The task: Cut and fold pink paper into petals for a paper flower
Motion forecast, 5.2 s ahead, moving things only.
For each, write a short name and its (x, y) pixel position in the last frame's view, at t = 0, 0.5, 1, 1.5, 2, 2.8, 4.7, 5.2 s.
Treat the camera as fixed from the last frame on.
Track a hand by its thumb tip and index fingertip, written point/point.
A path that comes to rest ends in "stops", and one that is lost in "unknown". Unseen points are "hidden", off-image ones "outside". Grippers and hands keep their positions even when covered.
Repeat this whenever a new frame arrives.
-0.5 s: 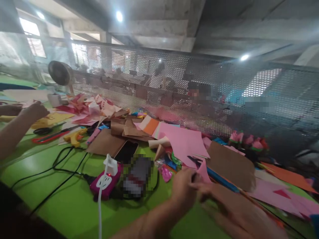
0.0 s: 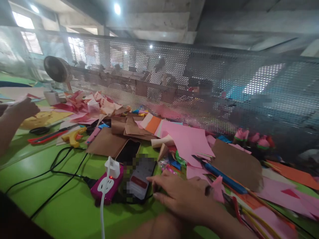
small folded pink paper: (216, 181) (225, 192) (235, 194) (238, 202) (238, 202) (244, 207) (231, 187) (238, 190)
right hand: (156, 197)/(148, 182) (207, 185)/(201, 178) (237, 196)/(232, 194) (247, 198)/(245, 201) (248, 196)/(246, 199) (248, 202)/(246, 203) unknown

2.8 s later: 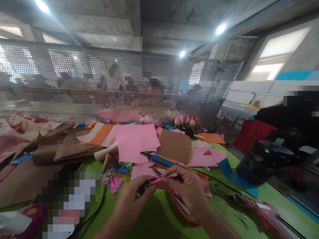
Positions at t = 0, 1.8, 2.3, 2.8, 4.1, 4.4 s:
small folded pink paper: (161, 183) (148, 169) (152, 170) (156, 171) (158, 177) (158, 176)
left hand: (154, 186)/(157, 185) (149, 175)/(152, 180) (150, 176)/(152, 183) (151, 178)/(151, 188) (150, 179)/(154, 178) (151, 180)/(156, 182)

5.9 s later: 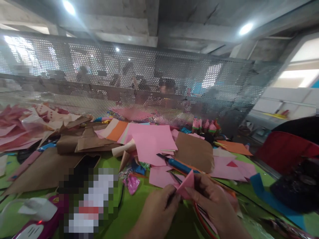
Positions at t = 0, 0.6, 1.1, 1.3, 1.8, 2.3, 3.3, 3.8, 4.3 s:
small folded pink paper: (187, 185) (160, 161) (145, 161) (140, 161) (145, 192) stops
red-handled scissors: (199, 214) (199, 214) (199, 214) (199, 214) (199, 214) (198, 207) (200, 194) (200, 194) (203, 197)
pink paper sheet: (153, 141) (153, 141) (151, 138) (153, 138) (157, 140) (162, 177) outside outside outside
left hand: (178, 196)/(175, 206) (154, 166)/(155, 176) (133, 156)/(137, 163) (135, 160)/(138, 167) (139, 160)/(134, 140) (149, 172)/(162, 157) outside outside outside
right hand: (186, 187)/(186, 180) (174, 181)/(170, 173) (156, 158)/(151, 155) (163, 148)/(160, 148) (178, 150)/(175, 150) (205, 236)/(190, 207) outside/(201, 234) outside (227, 220)/(208, 196)

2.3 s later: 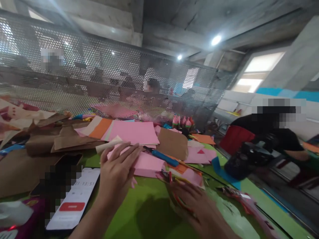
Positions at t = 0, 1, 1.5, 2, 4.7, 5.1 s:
red-handled scissors: (173, 184) (176, 175) (176, 175) (178, 177) (199, 164) (195, 165)
pink paper sheet: (145, 164) (153, 237) (150, 237) outside (171, 174) (145, 155)
left hand: (133, 161)/(145, 146) outside/(159, 238) outside outside (164, 178)/(162, 177) (143, 162)/(138, 158)
right hand: (178, 204)/(168, 185) (191, 221)/(175, 203) outside/(186, 234) (194, 191)/(182, 176) (191, 173)/(183, 156) (191, 168)/(182, 155)

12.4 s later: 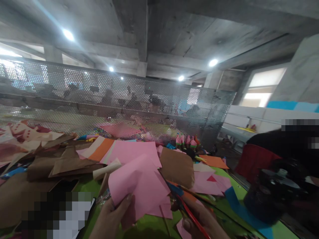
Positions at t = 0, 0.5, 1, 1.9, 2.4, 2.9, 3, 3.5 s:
pink paper sheet: (140, 185) (140, 185) (140, 185) (141, 187) (142, 188) (144, 191) (145, 192) (143, 189)
left hand: (135, 194)/(134, 196) (137, 196)/(135, 192) (137, 196)/(134, 191) (136, 194)/(135, 191) (137, 196)/(137, 193) (139, 199)/(139, 199) (140, 200)/(139, 200) (142, 200)/(141, 206)
right hand: (179, 219)/(171, 208) (180, 220)/(171, 209) (180, 218)/(168, 197) (181, 215)/(171, 206) (181, 214)/(171, 203) (181, 213)/(172, 208) (183, 211)/(173, 208) (181, 210)/(174, 207)

